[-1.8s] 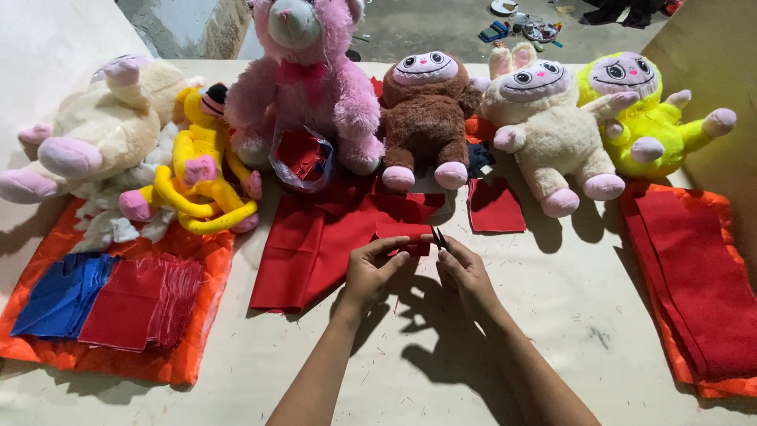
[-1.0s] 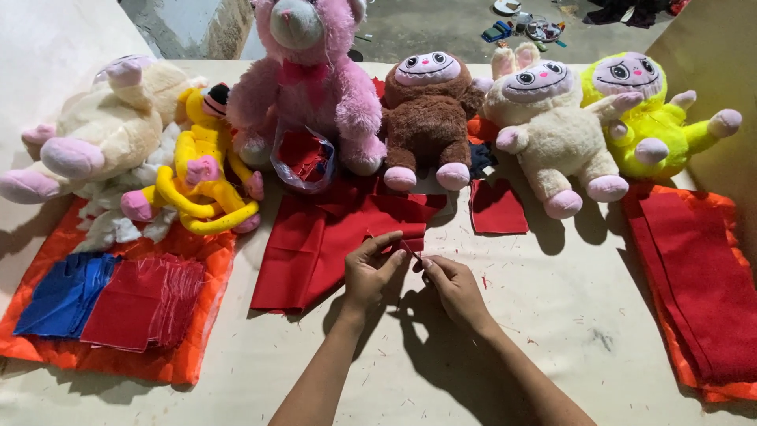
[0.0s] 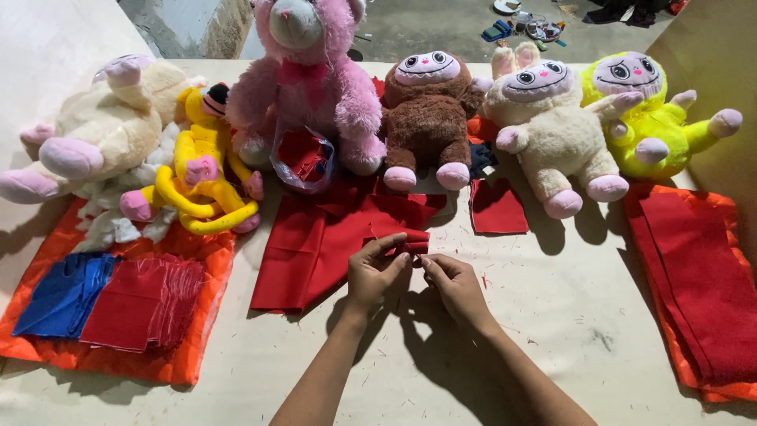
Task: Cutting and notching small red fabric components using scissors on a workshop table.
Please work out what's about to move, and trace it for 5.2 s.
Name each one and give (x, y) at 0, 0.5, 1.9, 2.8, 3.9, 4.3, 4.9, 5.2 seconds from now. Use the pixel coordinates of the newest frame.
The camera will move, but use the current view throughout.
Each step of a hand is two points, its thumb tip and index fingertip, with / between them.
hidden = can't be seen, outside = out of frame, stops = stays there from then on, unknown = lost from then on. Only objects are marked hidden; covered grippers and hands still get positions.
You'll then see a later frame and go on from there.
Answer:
small black thread scissors: (420, 260) (421, 260) (424, 269) (422, 277) (420, 289) (439, 252) (457, 241) (450, 242)
small red fabric piece: (405, 240) (405, 240) (414, 243) (415, 252) (425, 264) (406, 240) (418, 239) (413, 239)
left hand: (410, 256)/(402, 233) (410, 256)/(403, 233) (415, 268)/(409, 237) (409, 283)/(413, 252) (401, 295)/(410, 259) (404, 271)/(397, 233) (394, 255)/(391, 236) (319, 184)/(321, 178)
right hand: (424, 260)/(412, 264) (425, 259)/(414, 262) (425, 259)/(426, 279) (425, 273)/(429, 286) (421, 285)/(426, 291) (430, 264)/(427, 255) (449, 248)/(435, 235) (440, 250)/(428, 238)

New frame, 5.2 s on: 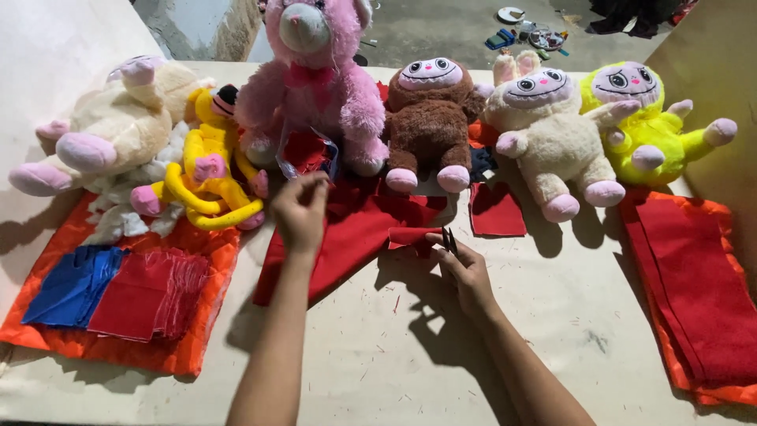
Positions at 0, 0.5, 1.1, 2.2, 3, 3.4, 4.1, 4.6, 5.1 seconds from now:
small black thread scissors: (450, 243) (455, 245) (452, 245) (461, 237) (458, 242) (532, 175) (509, 182) (474, 205) (475, 203)
small red fabric piece: (414, 239) (451, 289) (418, 260) (430, 268) (427, 266) (495, 203) (488, 209) (491, 195) (494, 192)
left hand: (324, 184)/(326, 177) (433, 286)/(442, 248) (411, 258)/(411, 246) (426, 253)/(425, 253) (419, 248)/(416, 259) (417, 243)/(421, 254) (419, 246)/(422, 254) (423, 250)/(425, 257) (422, 252)/(423, 258)
right hand: (440, 250)/(429, 238) (440, 251)/(436, 261) (434, 272)/(432, 238) (445, 238)/(447, 253) (444, 245)/(440, 247) (517, 174)/(516, 179) (512, 188)/(518, 189) (485, 223)/(481, 205) (480, 223)/(479, 201)

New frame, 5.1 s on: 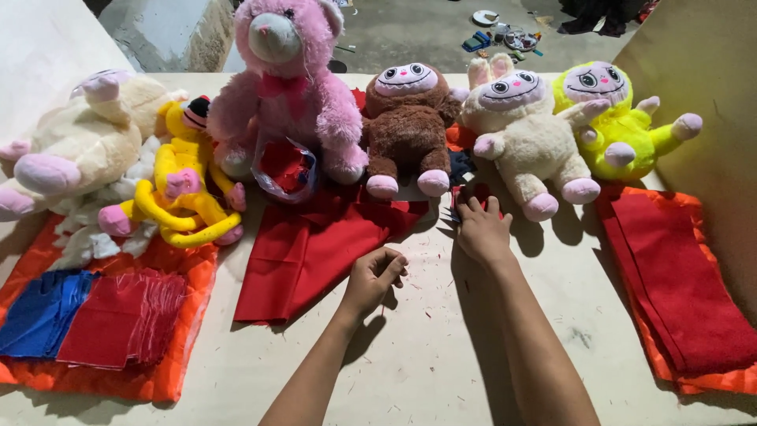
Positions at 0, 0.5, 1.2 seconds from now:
small black thread scissors: (455, 206) (415, 243) (418, 244)
small red fabric piece: (473, 194) (477, 212) (477, 212)
left hand: (403, 259)/(405, 265) (350, 241)/(344, 225) (298, 247)/(289, 239)
right hand: (462, 226)/(459, 203) (413, 246)/(418, 208) (409, 247)/(411, 235)

